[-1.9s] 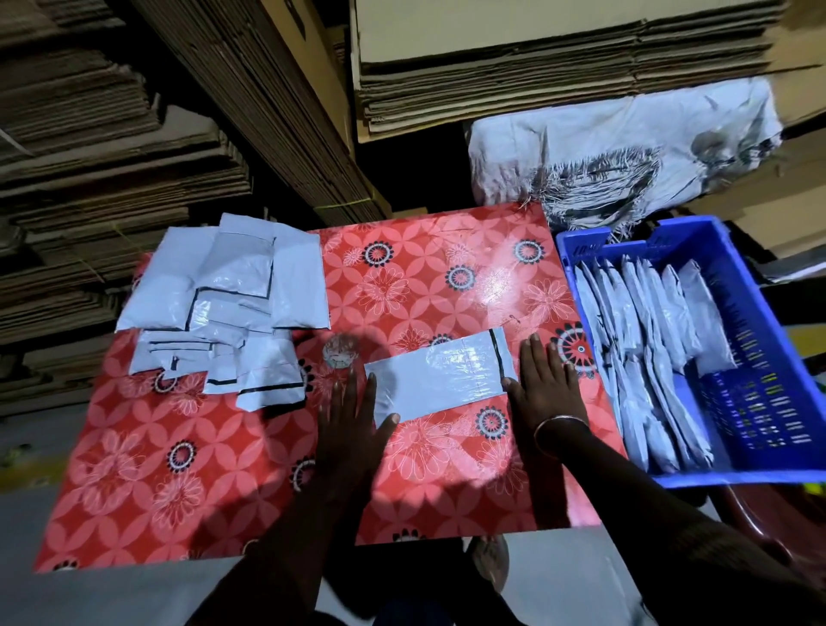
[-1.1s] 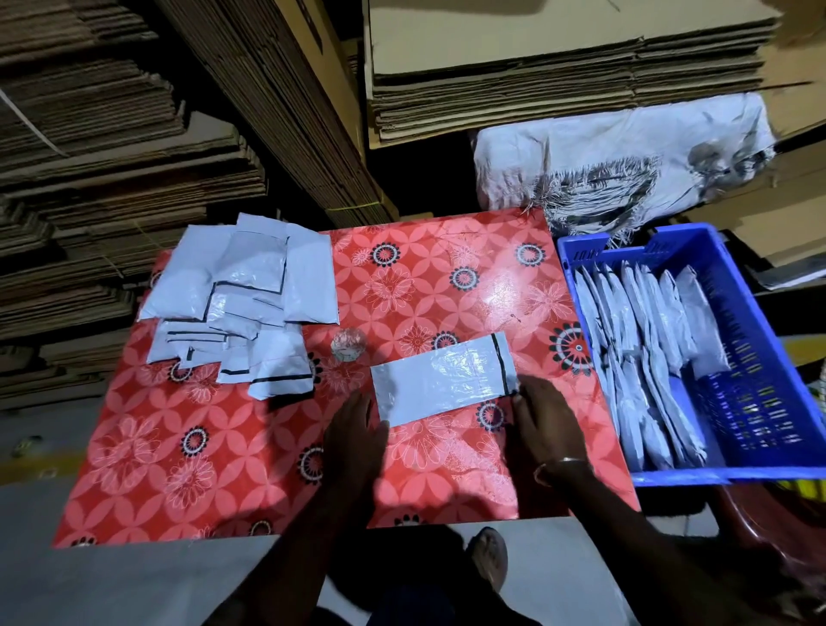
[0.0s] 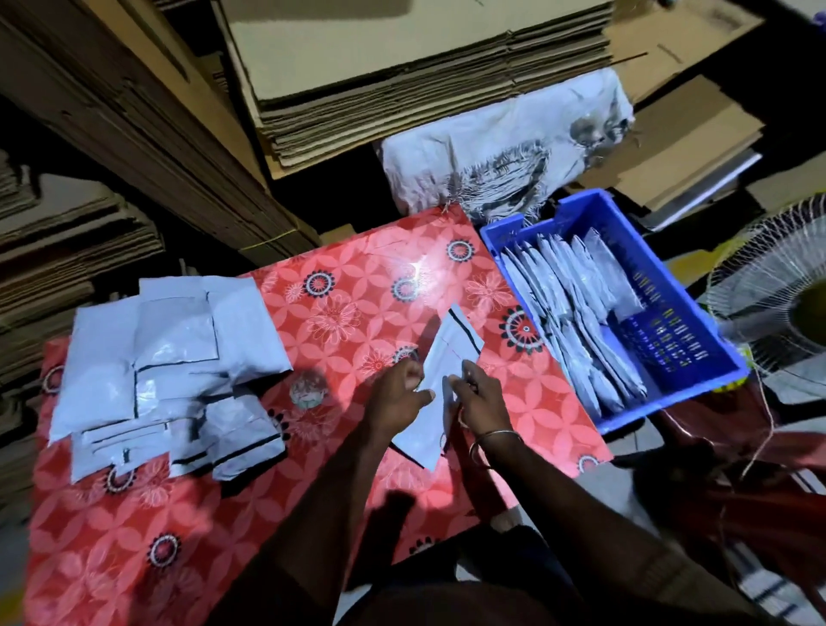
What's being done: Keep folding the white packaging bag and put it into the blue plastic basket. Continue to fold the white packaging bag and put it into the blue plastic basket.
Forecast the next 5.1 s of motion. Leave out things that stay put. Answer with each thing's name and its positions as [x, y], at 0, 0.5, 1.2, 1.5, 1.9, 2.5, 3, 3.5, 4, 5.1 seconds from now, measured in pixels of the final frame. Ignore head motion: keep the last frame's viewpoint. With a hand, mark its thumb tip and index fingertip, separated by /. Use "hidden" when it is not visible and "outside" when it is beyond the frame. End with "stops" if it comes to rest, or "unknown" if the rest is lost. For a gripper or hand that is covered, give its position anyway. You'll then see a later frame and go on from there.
white packaging bag with black stripe: [439, 385] [553, 350] [602, 355] [600, 361] [593, 362] [601, 363] [593, 365] [603, 364] [609, 341] hidden
left hand: [428, 395]/[418, 381] [569, 350]/[555, 333] [631, 352]/[627, 349] [612, 323]/[601, 323] [605, 330]/[592, 323] [603, 319]/[594, 321] [599, 322]/[585, 314] [602, 326]/[587, 315] [606, 322]/[584, 309] [387, 465]/[367, 439]
right hand: [448, 379]/[460, 389] [563, 326]/[562, 321] [608, 350]/[600, 340] [614, 349]/[597, 353] [605, 336]/[592, 334] [619, 344]/[612, 361] [600, 365]/[605, 356] [628, 368]/[621, 368] [623, 317]/[610, 314] [429, 397]/[420, 384]

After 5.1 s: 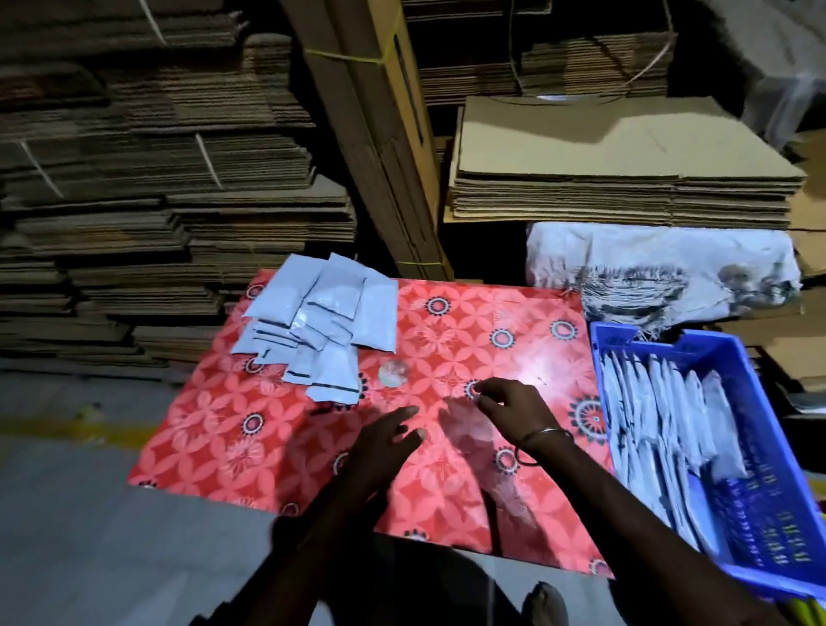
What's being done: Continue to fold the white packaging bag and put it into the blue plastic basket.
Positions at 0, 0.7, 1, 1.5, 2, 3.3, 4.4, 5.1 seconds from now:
white packaging bag with black stripe: [376, 311] [376, 311] [376, 311] [378, 316] [380, 317] [472, 405] [481, 403] [480, 407]
left hand: [423, 436]/[418, 412] [398, 434]/[398, 411] [391, 405]/[385, 391] [374, 350]/[374, 352] [374, 349]/[372, 337] [438, 401]/[435, 398] [466, 383]/[464, 359] [465, 387]/[463, 359]
right hand: [478, 400]/[476, 391] [436, 391]/[426, 391] [422, 361]/[417, 361] [387, 286]/[382, 277] [384, 281]/[384, 280] [505, 408]/[529, 388] [475, 382]/[480, 361] [475, 384]/[483, 362]

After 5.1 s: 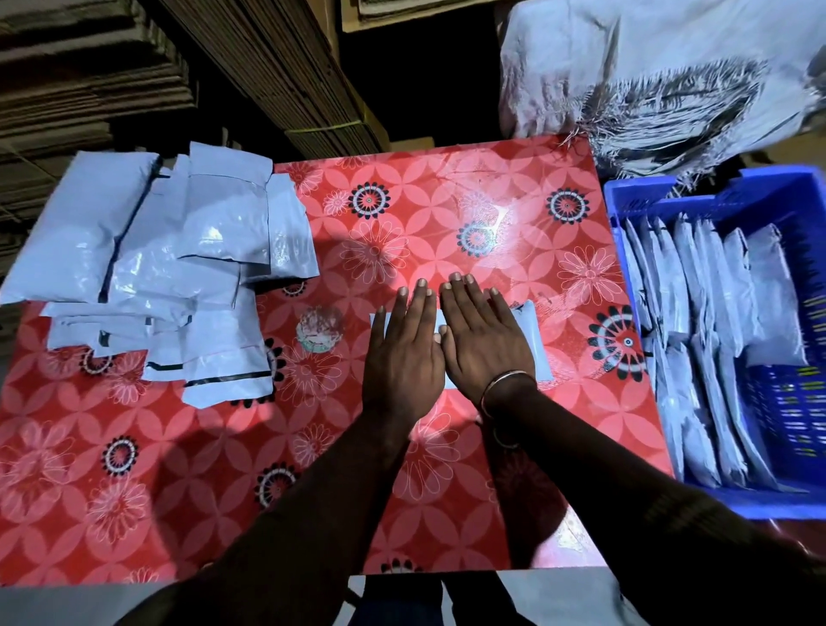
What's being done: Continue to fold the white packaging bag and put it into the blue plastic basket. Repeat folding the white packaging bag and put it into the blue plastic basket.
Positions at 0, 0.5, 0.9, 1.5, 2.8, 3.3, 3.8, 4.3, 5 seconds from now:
white packaging bag with black stripe: [460, 348] [457, 347] [460, 349] [466, 283] [482, 318] stops
left hand: [434, 336]/[424, 291] [427, 338]/[418, 298] [403, 342]/[392, 301] [401, 297]/[395, 282] [451, 298]/[445, 256] [450, 297]/[445, 256] [445, 300]/[433, 260] [405, 331]/[378, 292] [411, 302]/[392, 267]
right hand: [449, 327]/[455, 286] [471, 326]/[487, 283] [521, 334]/[526, 294] [566, 287]/[556, 282] [472, 289]/[478, 249] [472, 288]/[478, 247] [481, 293]/[500, 247] [545, 309]/[570, 265] [554, 363]/[573, 323]

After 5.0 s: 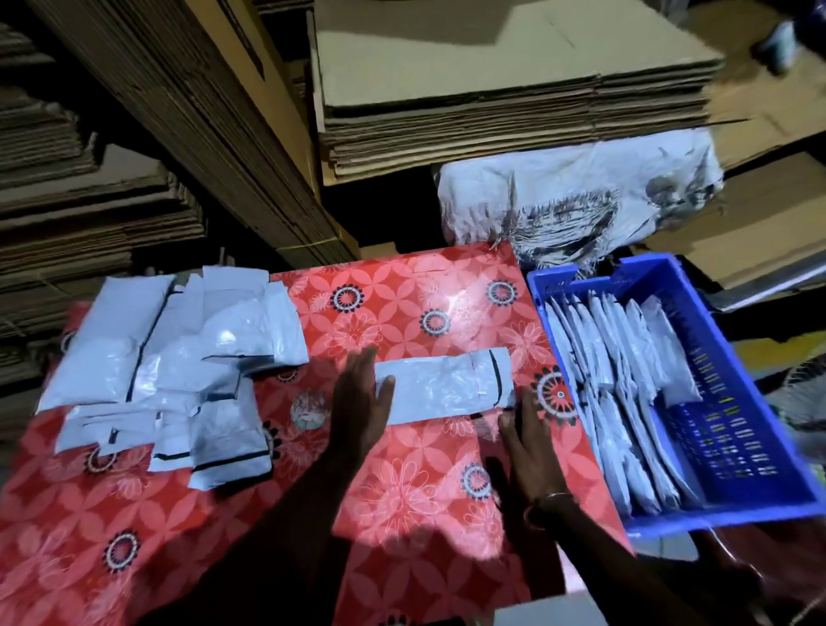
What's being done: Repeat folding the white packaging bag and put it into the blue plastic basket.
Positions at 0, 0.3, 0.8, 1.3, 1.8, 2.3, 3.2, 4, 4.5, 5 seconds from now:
white packaging bag with black stripe: [444, 385] [455, 385] [514, 412] [660, 434] [667, 439] [655, 447] [660, 446] hidden hidden hidden
left hand: [388, 377]/[370, 350] [437, 397]/[422, 362] [515, 424]/[507, 408] [652, 433]/[660, 422] [678, 449]/[682, 445] [660, 412]/[643, 396] [649, 404]/[652, 392] [592, 419]/[576, 412] [456, 452]/[448, 419] [364, 488]/[364, 474]
right hand: [502, 414]/[513, 382] [453, 417]/[456, 411] [540, 401]/[536, 391] [686, 410]/[668, 421] [675, 421]/[665, 417] [662, 432]/[654, 432] [659, 434]/[657, 420] [650, 389]/[642, 404] [504, 421]/[508, 445] [422, 454]/[422, 463]

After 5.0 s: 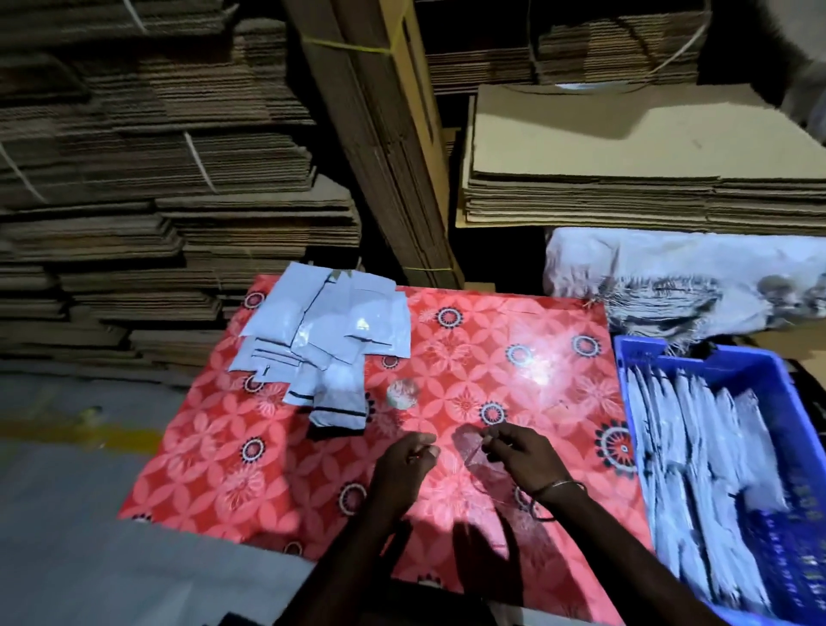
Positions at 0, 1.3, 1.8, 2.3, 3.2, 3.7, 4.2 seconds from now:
white packaging bag with black stripe: [287, 303] [280, 308] [290, 308] [414, 358] [487, 442] [490, 444] [488, 449]
left hand: [439, 451]/[440, 443] [260, 344]/[258, 343] [265, 346]/[258, 338] [358, 381]/[361, 372] [432, 436]/[434, 419] [470, 417]/[468, 393] [471, 424]/[470, 393]
right hand: [488, 443]/[486, 450] [300, 270]/[309, 263] [295, 252]/[314, 253] [454, 338]/[467, 334] [536, 459]/[539, 445] [482, 421]/[486, 396] [483, 428]/[486, 400]

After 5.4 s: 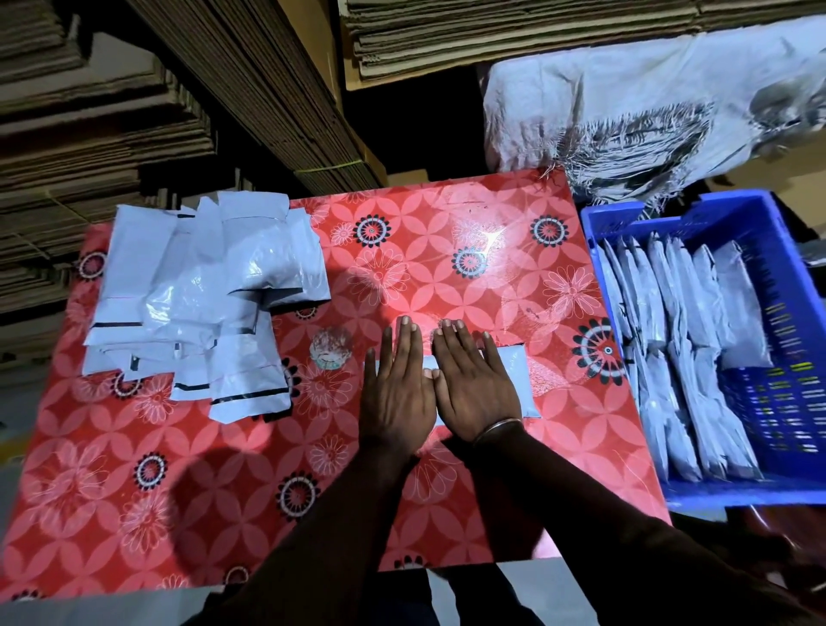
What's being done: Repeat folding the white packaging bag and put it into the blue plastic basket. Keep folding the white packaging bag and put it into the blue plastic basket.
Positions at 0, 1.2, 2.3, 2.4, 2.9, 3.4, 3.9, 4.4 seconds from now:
white packaging bag with black stripe: [452, 387] [441, 400] [470, 352] [471, 352] [470, 352] [470, 352] [470, 348] [461, 357]
left hand: [424, 371]/[408, 327] [421, 396]/[398, 361] [445, 330]/[437, 298] [446, 327]/[430, 298] [446, 326]/[424, 293] [447, 325]/[425, 291] [448, 323]/[430, 292] [411, 349]/[395, 311]
right hand: [441, 371]/[444, 333] [479, 408]/[490, 353] [466, 324]/[467, 291] [462, 325]/[465, 291] [464, 326]/[467, 291] [464, 323]/[467, 288] [465, 322]/[467, 286] [501, 332]/[505, 295]

